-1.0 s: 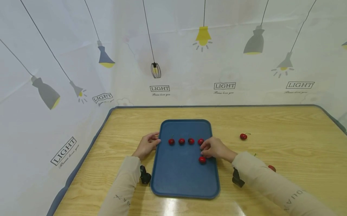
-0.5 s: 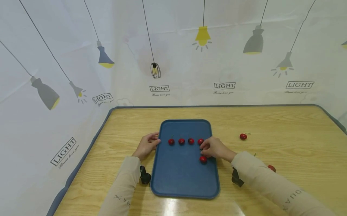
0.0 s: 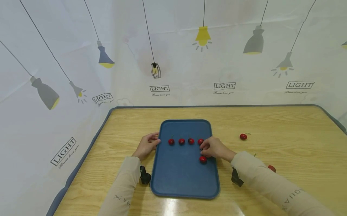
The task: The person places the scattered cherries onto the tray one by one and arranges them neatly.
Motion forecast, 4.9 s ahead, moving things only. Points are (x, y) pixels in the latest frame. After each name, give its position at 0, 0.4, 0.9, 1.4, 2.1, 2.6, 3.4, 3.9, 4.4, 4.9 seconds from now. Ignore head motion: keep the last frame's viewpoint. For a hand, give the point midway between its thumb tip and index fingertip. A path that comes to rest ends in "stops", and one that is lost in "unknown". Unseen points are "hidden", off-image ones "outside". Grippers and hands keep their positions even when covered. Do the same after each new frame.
right hand: (200, 150) (200, 150) (202, 146) (215, 139) (247, 144) (256, 152) (257, 159) (255, 160) (255, 159) (255, 156)

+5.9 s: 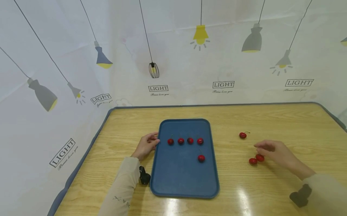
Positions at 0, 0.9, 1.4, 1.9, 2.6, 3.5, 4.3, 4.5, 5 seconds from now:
red cherry: (260, 158) (233, 154) (210, 156) (192, 156) stops
right hand: (252, 145) (227, 141) (206, 144) (191, 145) (190, 148) stops

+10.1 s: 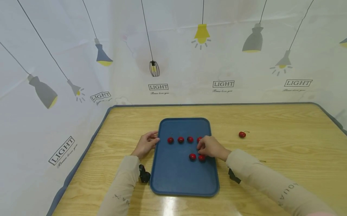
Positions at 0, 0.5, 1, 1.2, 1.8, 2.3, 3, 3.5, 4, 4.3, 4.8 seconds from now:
red cherry: (255, 162) (255, 162) (255, 162) (255, 162) (255, 162) (255, 162) (255, 162) (252, 160) (252, 158) (245, 155) (239, 152)
right hand: (198, 149) (199, 148) (209, 141) (219, 139) (252, 149) (255, 156) (255, 159) (254, 158) (251, 151) (246, 148) (238, 142)

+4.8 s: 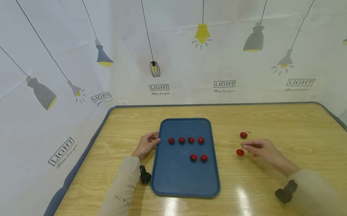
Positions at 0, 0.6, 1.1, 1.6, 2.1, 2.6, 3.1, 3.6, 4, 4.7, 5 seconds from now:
red cherry: (240, 152) (228, 149) (207, 148) (193, 150) (184, 155) (183, 158) stops
right hand: (239, 143) (224, 140) (208, 140) (193, 142) (184, 146) (183, 148) stops

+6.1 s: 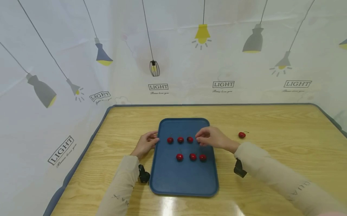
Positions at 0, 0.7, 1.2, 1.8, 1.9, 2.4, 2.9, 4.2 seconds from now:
right hand: (196, 138) (225, 130) (237, 125) (243, 127) (243, 128) (241, 130) (240, 132) (234, 128)

